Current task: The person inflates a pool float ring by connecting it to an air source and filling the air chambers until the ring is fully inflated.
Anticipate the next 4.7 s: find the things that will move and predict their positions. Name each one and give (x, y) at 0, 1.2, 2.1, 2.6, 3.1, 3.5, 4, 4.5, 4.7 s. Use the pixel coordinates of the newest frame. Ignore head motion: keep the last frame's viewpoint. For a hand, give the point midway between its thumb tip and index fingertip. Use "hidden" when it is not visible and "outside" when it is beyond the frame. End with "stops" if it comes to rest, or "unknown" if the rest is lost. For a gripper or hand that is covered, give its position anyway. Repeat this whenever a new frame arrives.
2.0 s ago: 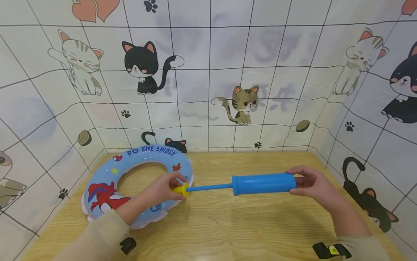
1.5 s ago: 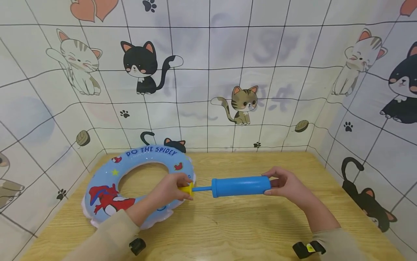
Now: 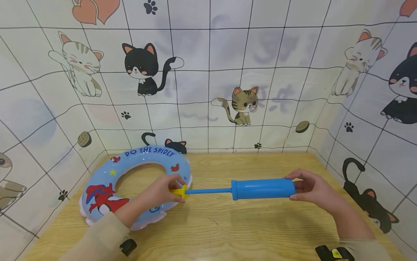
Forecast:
blue Spider-Man swim ring: (136, 186) (143, 189) (136, 188) (136, 187) (146, 188) stops
blue hand pump with yellow nozzle: (250, 189) (222, 191) (250, 188) (244, 190) (229, 190) (226, 190) (226, 191) (225, 195) (226, 198)
left hand: (188, 193) (203, 194) (190, 192) (194, 191) (205, 191) (208, 191) (202, 194) (188, 193) (185, 194)
right hand: (290, 188) (253, 190) (290, 187) (281, 190) (263, 189) (259, 189) (260, 189) (260, 195) (259, 200)

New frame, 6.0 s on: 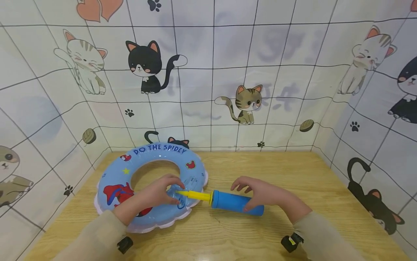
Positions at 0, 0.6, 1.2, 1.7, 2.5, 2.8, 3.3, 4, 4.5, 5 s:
blue hand pump with yellow nozzle: (227, 202) (223, 201) (221, 201) (221, 199) (221, 198) (222, 200) (224, 199) (262, 192) (276, 193) (283, 196)
left hand: (185, 197) (185, 197) (183, 197) (183, 197) (182, 196) (183, 197) (182, 195) (174, 196) (173, 197) (173, 200)
right hand: (239, 200) (215, 204) (213, 207) (213, 206) (215, 206) (216, 207) (221, 204) (249, 190) (264, 182) (275, 181)

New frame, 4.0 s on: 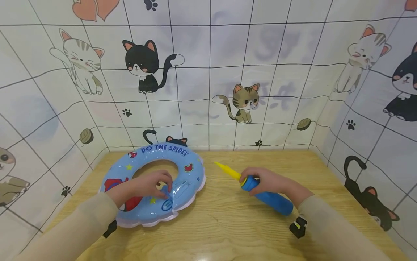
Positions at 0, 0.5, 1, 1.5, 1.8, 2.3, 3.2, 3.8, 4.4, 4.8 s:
blue Spider-Man swim ring: (153, 184) (153, 184) (152, 184) (152, 184) (152, 185) (152, 185) (152, 185) (161, 186) (174, 188) (179, 189)
blue hand pump with yellow nozzle: (259, 190) (273, 191) (280, 194) (284, 198) stops
left hand: (172, 196) (171, 197) (171, 199) (171, 200) (171, 200) (171, 198) (168, 195) (181, 193) (197, 194) (203, 194)
right hand: (247, 188) (262, 180) (273, 180) (276, 183) (276, 184) (278, 182) (266, 177) (228, 189) (211, 196) (211, 199)

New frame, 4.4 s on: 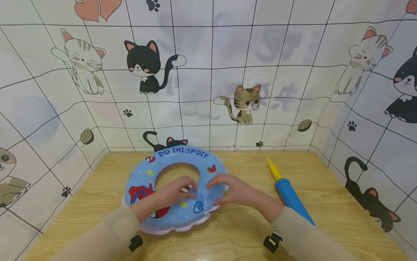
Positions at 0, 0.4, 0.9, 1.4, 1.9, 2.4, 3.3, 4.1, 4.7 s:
blue Spider-Man swim ring: (175, 188) (181, 190) (184, 191) (185, 191) (184, 191) (185, 189) stops
left hand: (198, 195) (205, 195) (208, 197) (208, 201) (206, 199) (208, 196) (209, 195) (209, 192) (209, 191)

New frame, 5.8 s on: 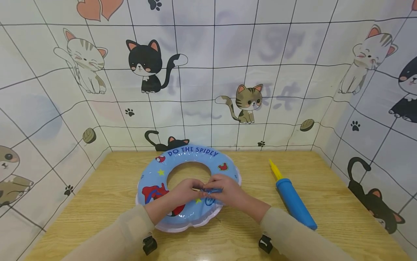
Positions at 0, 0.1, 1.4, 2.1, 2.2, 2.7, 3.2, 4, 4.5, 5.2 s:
blue Spider-Man swim ring: (189, 187) (189, 187) (190, 188) (190, 187) (190, 186) (189, 185) (188, 184) (191, 184) (199, 187) (204, 189)
left hand: (211, 193) (211, 193) (213, 196) (211, 197) (210, 198) (206, 199) (204, 198) (209, 197) (198, 193) (181, 197)
right hand: (208, 193) (207, 193) (211, 194) (211, 192) (211, 191) (208, 193) (205, 198) (210, 197) (224, 196) (239, 195)

